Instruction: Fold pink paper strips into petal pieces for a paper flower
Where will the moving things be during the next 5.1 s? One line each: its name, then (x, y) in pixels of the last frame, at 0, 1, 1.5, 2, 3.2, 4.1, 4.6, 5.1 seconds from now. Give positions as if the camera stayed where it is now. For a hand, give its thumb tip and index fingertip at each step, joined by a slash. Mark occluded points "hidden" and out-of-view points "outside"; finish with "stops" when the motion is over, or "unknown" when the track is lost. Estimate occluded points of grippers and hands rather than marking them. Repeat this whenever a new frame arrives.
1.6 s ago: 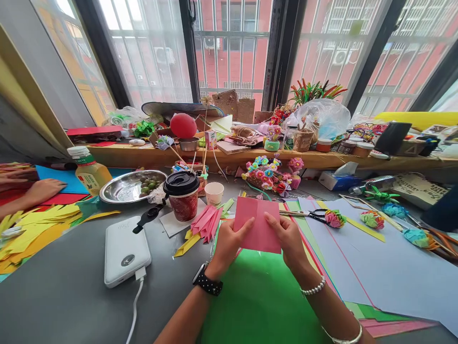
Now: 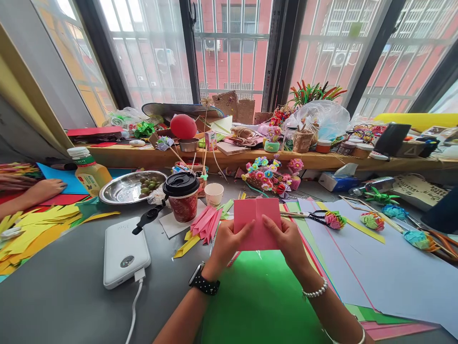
pink paper rectangle: (268, 224) (270, 224) (270, 223) (271, 214) (270, 209) (254, 219) (250, 218) (245, 215)
pink paper rectangle: (245, 225) (247, 226) (246, 226) (244, 220) hidden (236, 218) stops
right hand: (266, 220)/(260, 222) (267, 218)/(262, 225) (268, 218)/(262, 224) (269, 217)/(264, 218) (268, 217)/(266, 220) (261, 224)/(257, 224) (264, 229)/(255, 211) (262, 232)/(247, 216)

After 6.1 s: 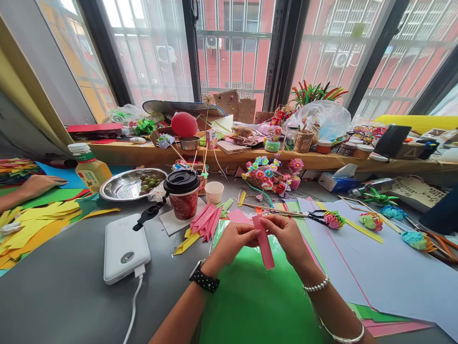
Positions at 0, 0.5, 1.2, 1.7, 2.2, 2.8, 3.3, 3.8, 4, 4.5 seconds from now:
pink paper rectangle: (263, 243) (254, 229) (254, 229) (252, 228) (253, 228) (251, 225) (256, 231) (260, 240) (260, 240) (262, 246)
left hand: (263, 231)/(267, 232) (253, 221)/(256, 223) (252, 221)/(255, 224) (251, 220)/(255, 223) (251, 219)/(255, 222) (249, 217)/(253, 218) (254, 222)/(258, 223) (260, 230)/(265, 233) (260, 231)/(264, 233) (262, 235)/(264, 238)
right hand: (263, 221)/(259, 221) (259, 226)/(255, 228) (257, 230)/(256, 237) (255, 233)/(254, 238) (255, 233)/(256, 239) (255, 233)/(258, 242) (259, 224)/(255, 228) (260, 225)/(257, 228) stops

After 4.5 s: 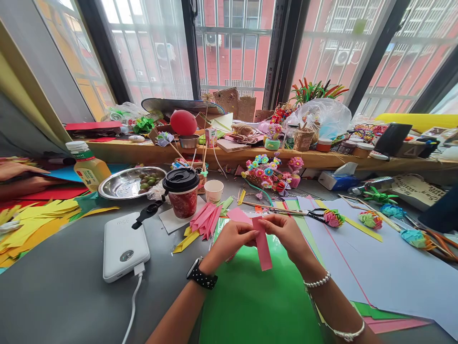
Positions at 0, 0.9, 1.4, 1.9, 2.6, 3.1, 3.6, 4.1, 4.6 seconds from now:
pink paper rectangle: (262, 245) (265, 253) (264, 244) (263, 245) (252, 228) (252, 231) (250, 228) (249, 225) (250, 229)
left hand: (262, 233)/(264, 236) (257, 228)/(256, 232) (255, 222)/(256, 227) (254, 226)/(256, 229) (243, 219)/(245, 218) (252, 230)/(252, 232) (243, 225)/(246, 227) (243, 222)/(246, 218) (244, 227)/(247, 229)
right hand: (261, 222)/(259, 224) (258, 224)/(256, 227) (257, 226)/(255, 229) (255, 229)/(253, 234) (261, 226)/(260, 230) (255, 230)/(252, 232) (257, 228)/(254, 230) stops

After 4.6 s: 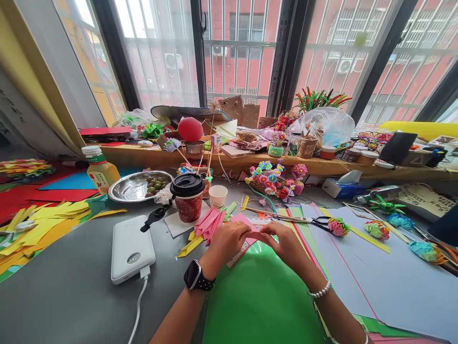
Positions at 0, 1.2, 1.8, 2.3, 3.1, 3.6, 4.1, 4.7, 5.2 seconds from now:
pink paper rectangle: (254, 235) (254, 233) (255, 231) (255, 225) (257, 225) (259, 232) (260, 237) (260, 242) (260, 243)
left hand: (249, 233)/(251, 235) (244, 230)/(248, 231) (248, 230)/(251, 232) (238, 222)/(242, 221) (239, 218)/(239, 215) (259, 239)/(262, 226) (268, 236)/(269, 228) (262, 230)/(266, 225) (260, 228)/(260, 239)
right hand: (262, 234)/(259, 236) (262, 234)/(261, 239) (264, 230)/(260, 233) (271, 223)/(268, 224) (274, 219)/(272, 224) (269, 223)/(266, 228) (267, 227)/(263, 218) (267, 226)/(260, 221) (270, 226)/(265, 218)

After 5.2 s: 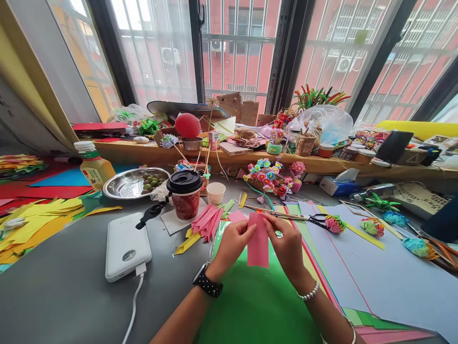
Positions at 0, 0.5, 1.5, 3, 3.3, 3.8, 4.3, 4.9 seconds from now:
pink paper rectangle: (258, 240) (256, 239) (251, 239) (251, 254) (249, 247) (247, 246) (249, 250) (248, 210)
left hand: (257, 225)/(258, 236) (257, 223)/(258, 234) (254, 221)/(255, 229) (264, 233)/(263, 243) (260, 228)/(258, 236) (258, 227)/(254, 237) (261, 234)/(255, 244) (257, 221)/(258, 225)
right hand: (268, 223)/(263, 215) (268, 229)/(258, 216) (262, 231)/(253, 217) (264, 222)/(264, 230) (261, 224)/(266, 237) (259, 227)/(263, 239) (260, 227)/(264, 234) (265, 220)/(266, 224)

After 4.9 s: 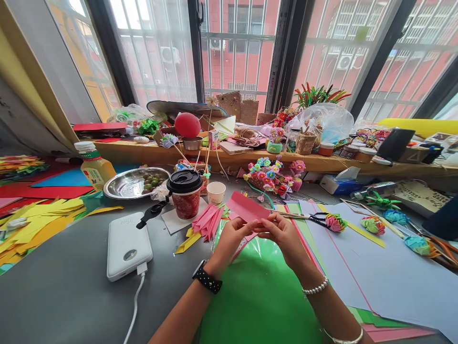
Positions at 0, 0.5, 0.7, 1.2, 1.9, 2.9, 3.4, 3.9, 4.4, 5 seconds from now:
pink paper rectangle: (248, 209) (253, 212) (257, 213) (259, 209) (263, 209) (262, 207) (260, 207) stops
left hand: (257, 220)/(259, 224) (256, 221)/(256, 227) (257, 224)/(257, 234) (260, 227)/(261, 235) (259, 223)/(261, 231) (262, 226)/(264, 232) (263, 229)/(262, 238) (263, 228)/(265, 230) (262, 227)/(265, 231) (263, 232)/(263, 237)
right hand: (265, 219)/(267, 223) (263, 224)/(263, 233) (259, 227)/(261, 235) (262, 224)/(262, 231) (272, 214)/(265, 223) (265, 223)/(263, 224) (263, 224)/(262, 220) (264, 222)/(259, 229) (263, 223)/(257, 225) (262, 224)/(258, 230)

